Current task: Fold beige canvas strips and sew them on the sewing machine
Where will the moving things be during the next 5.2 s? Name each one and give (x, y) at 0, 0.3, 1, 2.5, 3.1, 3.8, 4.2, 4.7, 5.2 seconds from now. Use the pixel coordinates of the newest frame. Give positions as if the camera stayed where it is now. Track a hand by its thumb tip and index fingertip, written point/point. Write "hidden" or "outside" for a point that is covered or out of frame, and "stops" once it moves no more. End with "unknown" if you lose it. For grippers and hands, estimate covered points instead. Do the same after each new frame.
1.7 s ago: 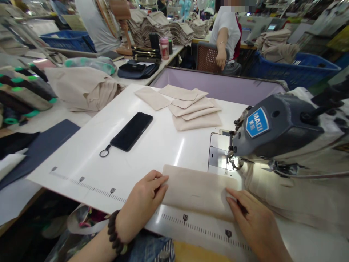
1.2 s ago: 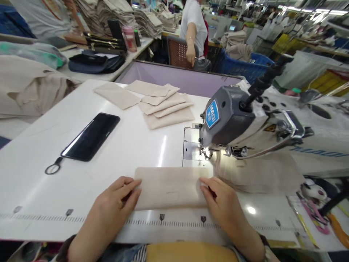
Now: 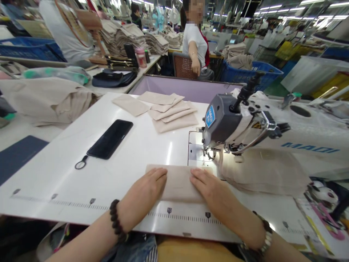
beige canvas strip: (179, 183) (179, 183) (179, 182) (195, 151) (199, 152) (195, 148) (193, 144) (191, 136) (189, 130)
left hand: (164, 182)/(172, 178) (178, 189)/(176, 169) (165, 194)/(167, 177) (202, 162)/(202, 154) (201, 161)/(202, 155) (202, 171)/(202, 172) (202, 164)/(204, 164) (202, 159)/(202, 159) (202, 161)/(199, 159)
right hand: (198, 184)/(189, 179) (184, 192)/(184, 174) (185, 191)/(185, 174) (213, 172)/(207, 167) (215, 172)/(206, 164) (212, 174)/(210, 177) (214, 170)/(206, 164) stops

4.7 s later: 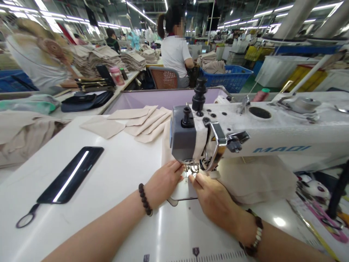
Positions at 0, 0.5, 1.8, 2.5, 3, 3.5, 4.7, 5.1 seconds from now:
beige canvas strip: (170, 152) (166, 145) (158, 171) (158, 160) (154, 158) (154, 184) (177, 167) (179, 166)
right hand: (201, 188)/(191, 184) (202, 188)/(190, 183) (200, 187)/(190, 183) (202, 187)/(191, 182) (200, 186)/(190, 182) (201, 187)/(192, 185) (199, 192)/(194, 192) (198, 191)/(194, 192)

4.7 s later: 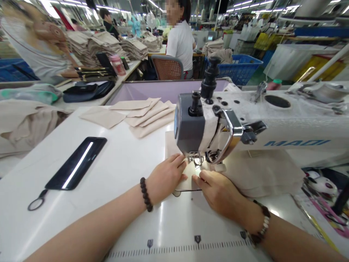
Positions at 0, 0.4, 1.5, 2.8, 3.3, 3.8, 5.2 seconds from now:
beige canvas strip: (180, 159) (182, 158) (175, 152) (160, 177) (161, 176) (161, 159) (176, 123)
left hand: (187, 175)/(186, 167) (187, 174)/(188, 165) (186, 177)/(190, 178) (187, 194)/(188, 192) (190, 191)/(193, 193) (187, 175)/(191, 175) (172, 161)/(176, 161)
right hand: (202, 183)/(196, 183) (201, 183)/(196, 183) (200, 180)/(193, 176) (200, 186)/(195, 187) (201, 190)/(200, 195) (202, 178)/(193, 174) (238, 199)/(231, 194)

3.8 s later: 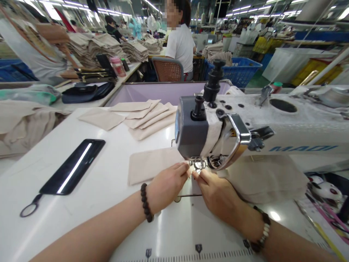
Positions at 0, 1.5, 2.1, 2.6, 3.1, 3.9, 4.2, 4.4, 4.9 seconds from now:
beige canvas strip: (161, 163) (177, 126) stops
beige canvas strip: (267, 177) (267, 177) (254, 175) (256, 177) (260, 174) (171, 242) (156, 223) (168, 213) (173, 227)
left hand: (188, 180)/(191, 180) (172, 165)/(176, 165) unknown
right hand: (203, 183)/(194, 179) (242, 208)/(235, 202) (247, 191)/(249, 195) (256, 188)/(255, 198) (291, 190)/(296, 202) outside (208, 253)/(197, 250) (205, 218)/(203, 223) (205, 223)/(199, 205)

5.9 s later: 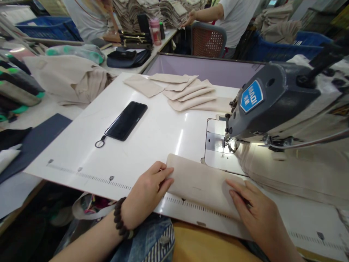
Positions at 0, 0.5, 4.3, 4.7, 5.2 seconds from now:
beige canvas strip: (203, 186) (203, 185) (188, 173) (197, 174) (219, 149)
left hand: (170, 177)/(176, 171) (170, 176)/(175, 168) (170, 177)/(176, 160) (198, 168)/(198, 151) (220, 159)/(217, 147)
right hand: (234, 193)/(226, 182) (233, 192)/(226, 181) (199, 189)/(192, 178) (212, 194)/(205, 174) (232, 171)/(223, 165)

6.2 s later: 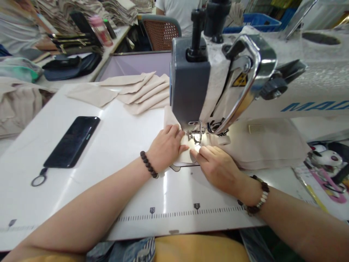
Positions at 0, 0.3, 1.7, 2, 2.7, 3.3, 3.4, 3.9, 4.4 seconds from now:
beige canvas strip: (182, 139) (182, 139) (176, 135) (173, 128) (170, 120) (157, 157) (157, 157) (157, 151) (157, 135)
left hand: (188, 145)/(183, 136) (188, 145)/(183, 136) (187, 157)/(186, 160) (188, 149)/(187, 151) (186, 145)/(185, 147) (192, 169)/(188, 171) (190, 169)/(189, 173) (188, 164)/(191, 166) unknown
right hand: (198, 159)/(192, 153) (199, 159)/(194, 155) (199, 160)/(193, 157) (201, 154)/(193, 147) (201, 154)/(192, 147) (201, 157)/(192, 153) (201, 161)/(196, 162) (200, 161)/(196, 162) (201, 152)/(193, 147)

